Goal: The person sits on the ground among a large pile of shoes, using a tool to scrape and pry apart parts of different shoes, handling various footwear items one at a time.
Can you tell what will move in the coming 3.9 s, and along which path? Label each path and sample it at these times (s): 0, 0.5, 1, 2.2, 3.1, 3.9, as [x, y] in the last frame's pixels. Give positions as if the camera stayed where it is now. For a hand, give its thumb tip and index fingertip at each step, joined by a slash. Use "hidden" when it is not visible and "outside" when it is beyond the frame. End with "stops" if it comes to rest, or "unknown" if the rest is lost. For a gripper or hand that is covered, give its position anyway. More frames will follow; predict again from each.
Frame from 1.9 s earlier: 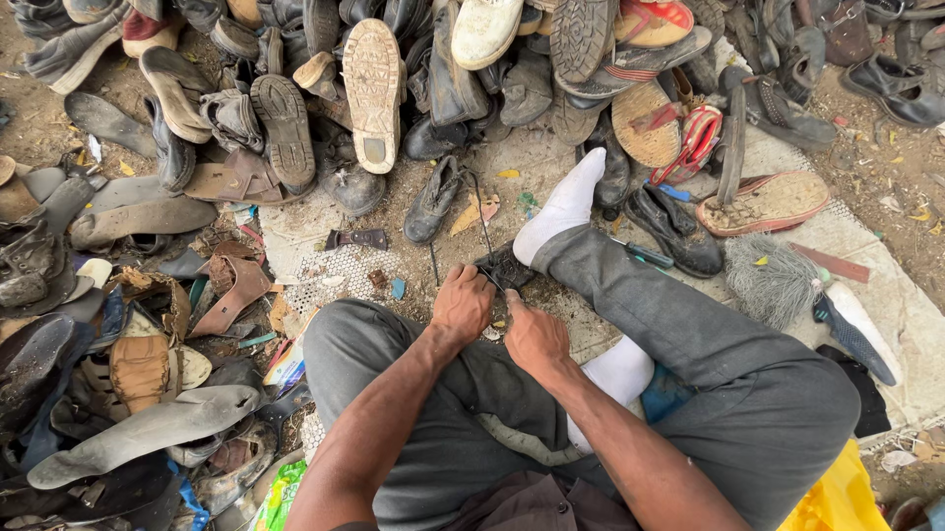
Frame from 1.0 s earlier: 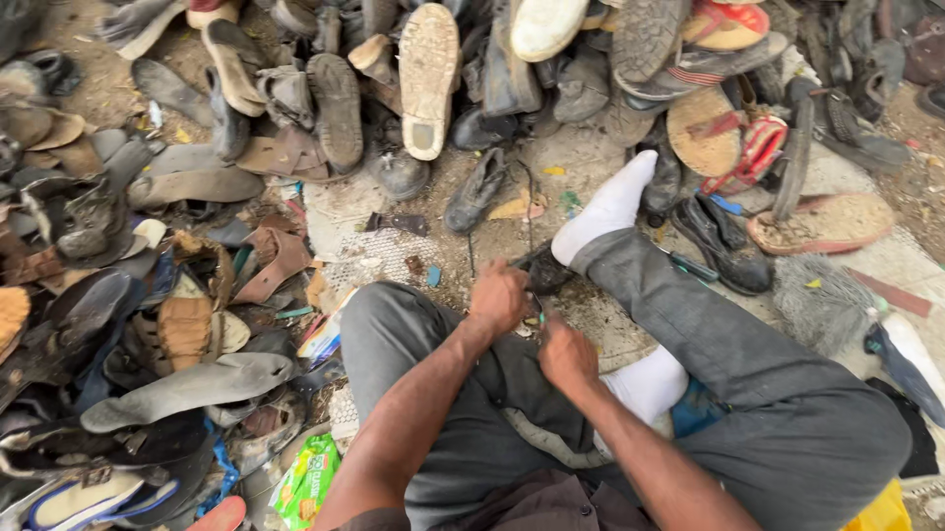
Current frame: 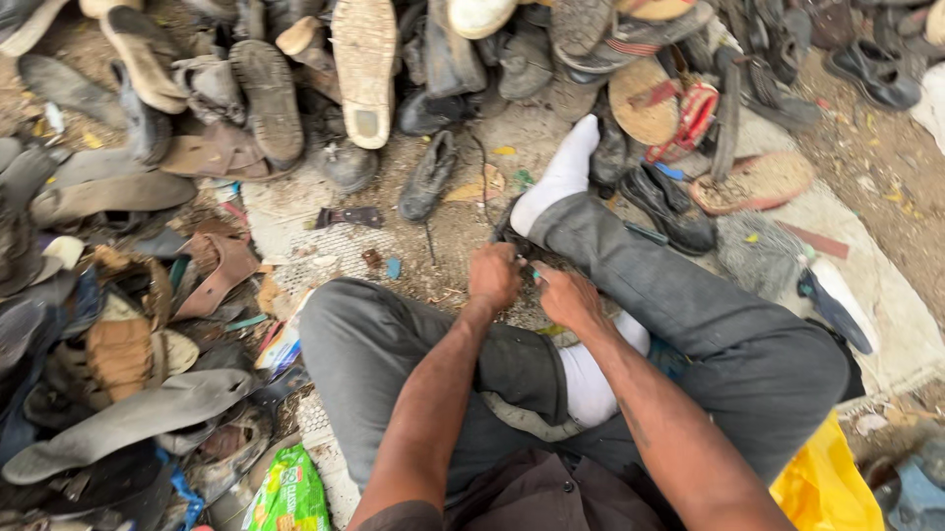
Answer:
knife with teal handle: [533, 273] [528, 286] [537, 298] [530, 313] [556, 297] [532, 291]
small black shoe: [511, 248] [521, 246] [528, 251] [538, 269] [510, 281] [507, 244]
left hand: [520, 263]/[514, 261] [523, 257]/[512, 258] [533, 256]/[527, 263] [542, 256]/[538, 259] [546, 280]/[534, 278] [513, 238]/[496, 255]
right hand: [546, 280]/[536, 263] [534, 292]/[528, 286] [541, 318]/[538, 304] [519, 323]/[514, 321] [555, 306]/[550, 296] [533, 300]/[533, 295]

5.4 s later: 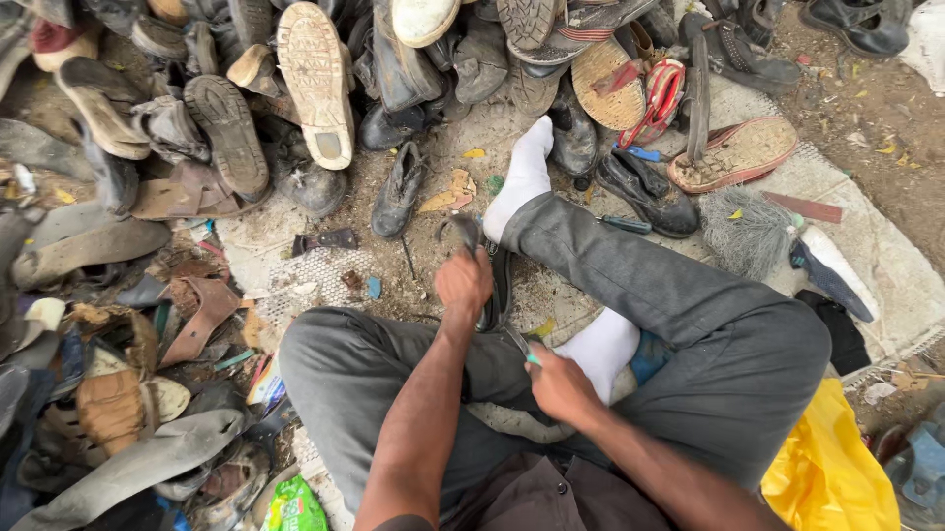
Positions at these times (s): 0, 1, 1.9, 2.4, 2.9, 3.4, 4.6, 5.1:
knife with teal handle: [526, 351] [523, 345] [483, 248] [498, 273] [517, 342] [540, 314] [531, 287] [579, 308]
small black shoe: [484, 268] [508, 273] [486, 285] [482, 286] [455, 295] [491, 266] hidden hidden
left hand: [483, 249]/[470, 258] [466, 244]/[477, 256] [479, 269]/[458, 268] [471, 270]/[454, 269] [440, 276]/[425, 278] [509, 281]/[473, 276] [329, 269]/[322, 260] [408, 222]/[369, 202]
right hand: [531, 366]/[529, 349] [513, 366]/[522, 349] [501, 269]/[489, 252] [511, 287]/[502, 271] [526, 350]/[519, 339] [543, 320]/[539, 303] [514, 315]/[527, 313] [556, 321]/[561, 319]

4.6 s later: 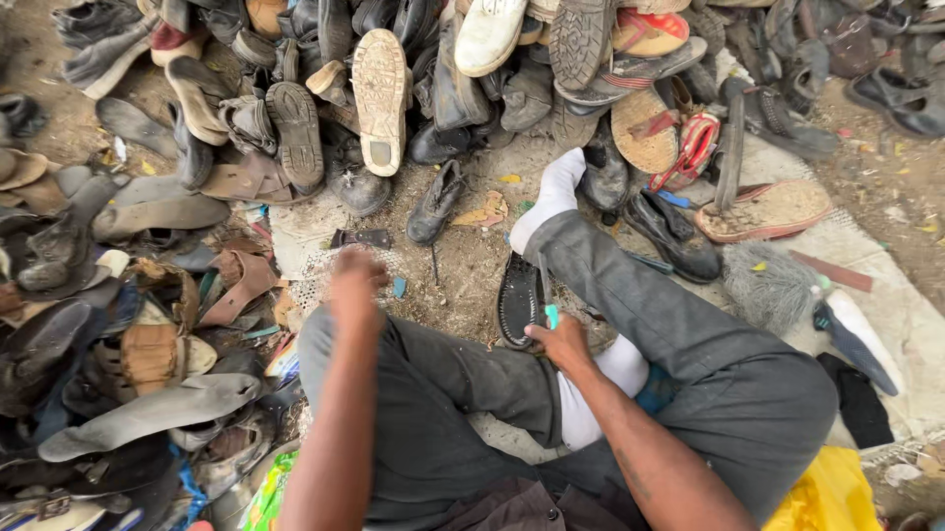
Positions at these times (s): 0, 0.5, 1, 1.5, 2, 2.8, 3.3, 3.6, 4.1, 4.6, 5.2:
knife with teal handle: [551, 305] [595, 333] [658, 264] [583, 328] [554, 296] [531, 295] [494, 279] [502, 293] [502, 298] [530, 311] [541, 317]
black stitched shoe sole: [521, 299] [535, 318] [576, 280] hidden hidden hidden hidden hidden hidden hidden hidden
dusty grey lace-up shoe: [434, 204] [439, 188] [454, 187] [468, 189] [492, 235] [490, 247] [484, 246] [484, 246] [487, 249] [504, 254] [511, 264]
left hand: [370, 252]/[366, 244] [447, 227]/[416, 205] [465, 222]/[464, 219] [443, 181]/[443, 180] [487, 282]/[468, 245] [475, 277]/[471, 274] [479, 285]/[475, 278] [482, 286]/[477, 284] [483, 283]/[475, 277] [521, 297]/[517, 291] [539, 297]/[532, 295]
right hand: [530, 329]/[543, 329] [571, 342]/[576, 341] [616, 290]/[617, 280] [562, 330]/[559, 336] [540, 308]/[545, 331] [539, 316]/[543, 308] [509, 303]/[509, 281] [517, 315]/[517, 294] [513, 314]/[513, 308] [529, 317]/[532, 330] [541, 331]/[543, 335]

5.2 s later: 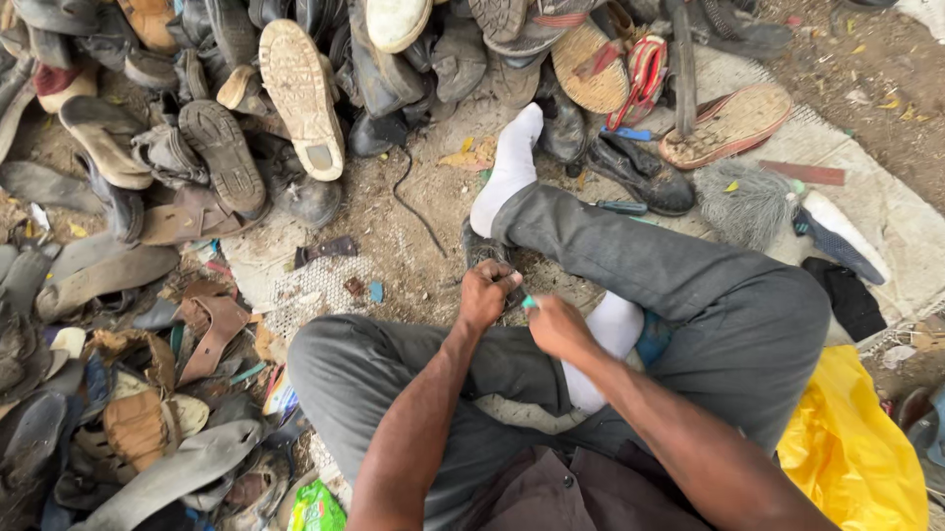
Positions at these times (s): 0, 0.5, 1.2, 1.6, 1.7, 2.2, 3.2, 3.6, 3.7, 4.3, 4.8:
knife with teal handle: [527, 299] [542, 317] [545, 306] [534, 294] [533, 315] [530, 294] [529, 288] [529, 314] [531, 300] [536, 311] [542, 310]
dusty grey lace-up shoe: [484, 254] [494, 251] [508, 244] [518, 252] [521, 254] [520, 257] [500, 259] [509, 245] [502, 237] [496, 254] [502, 257]
left hand: [520, 280]/[513, 279] [530, 261]/[527, 265] [536, 238]/[540, 241] [519, 226]/[518, 229] [514, 223]/[515, 226] [510, 275]/[518, 254] [510, 259]/[501, 263] [504, 252]/[493, 263] [500, 245]/[490, 260] [482, 239]/[483, 245] [478, 239]/[486, 243]
right hand: [530, 314]/[532, 317] [547, 333]/[545, 326] [549, 319]/[550, 320] [529, 304]/[529, 302] [528, 320]/[525, 316] [525, 300]/[519, 305] [527, 297]/[529, 299] [531, 323]/[529, 322] [537, 314]/[533, 312] [544, 326]/[548, 327] [538, 321]/[543, 324]

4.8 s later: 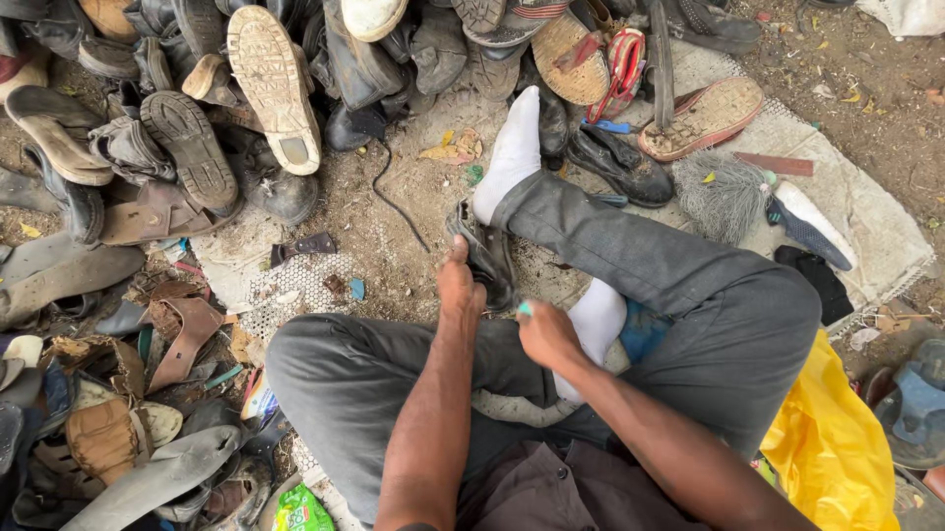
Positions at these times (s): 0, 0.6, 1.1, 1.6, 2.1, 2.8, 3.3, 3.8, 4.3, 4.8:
knife with teal handle: [524, 308] [520, 327] [511, 322] [539, 314] [469, 225] [501, 274] [496, 302] [520, 312] [544, 319] [552, 329]
dusty grey lace-up shoe: [483, 255] [489, 254] [482, 265] [470, 263] [467, 269] [456, 271] [442, 297] [435, 314] [440, 329] [472, 341]
left hand: [458, 237]/[467, 241] [450, 241]/[468, 235] [434, 233]/[453, 237] [475, 239]/[459, 223] [466, 241]/[450, 239] [457, 252]/[451, 248] [442, 273]/[433, 273] [460, 295]/[451, 306] [467, 315]/[459, 320] [476, 327]/[467, 326]
right hand: [521, 319]/[526, 322] [514, 340]/[522, 341] [511, 339]/[516, 319] [541, 327]/[543, 298] [492, 247]/[483, 227] [509, 284]/[501, 262] [506, 320]/[495, 306] [547, 319]/[522, 298] [569, 319]/[545, 301] [582, 332]/[556, 319]

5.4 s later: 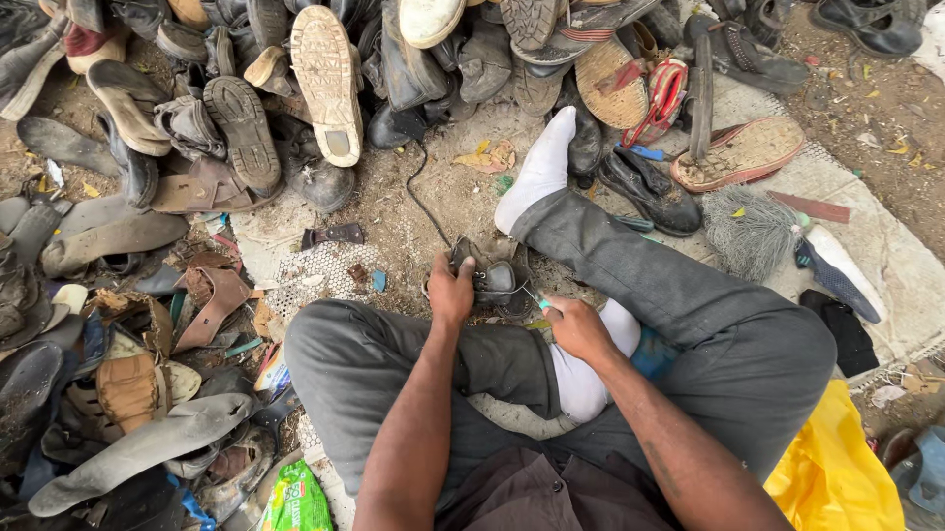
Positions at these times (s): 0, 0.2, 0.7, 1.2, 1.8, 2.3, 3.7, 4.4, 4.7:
knife with teal handle: [539, 299] [529, 310] [546, 284] [552, 315] [655, 54] [616, 163] [499, 249] [497, 258] [504, 273]
dusty grey lace-up shoe: [486, 280] [499, 278] [114, 257] hidden hidden hidden hidden hidden hidden
worn grey-brown shoe sole: [518, 298] [518, 298] [518, 298] [510, 338] hidden hidden hidden hidden hidden
grey flip-flop with red strap: [583, 32] [583, 32] [583, 32] [583, 32] [582, 28] [560, 148] [477, 266] [477, 269] [481, 276]
left hand: [469, 256]/[454, 252] [499, 269]/[472, 256] [306, 294]/[301, 293] [371, 260]/[367, 245] [453, 245]/[438, 238] [438, 239]/[435, 235] [496, 268]/[489, 268] [498, 267]/[489, 269] [485, 262]/[465, 239]
right hand: [544, 309]/[543, 294] [535, 312]/[537, 312] [530, 304]/[545, 313] [537, 353]/[547, 350] [652, 19]/[642, 46] [584, 181]/[571, 196] [513, 272]/[510, 252] [521, 295]/[514, 265] [522, 305]/[512, 276]

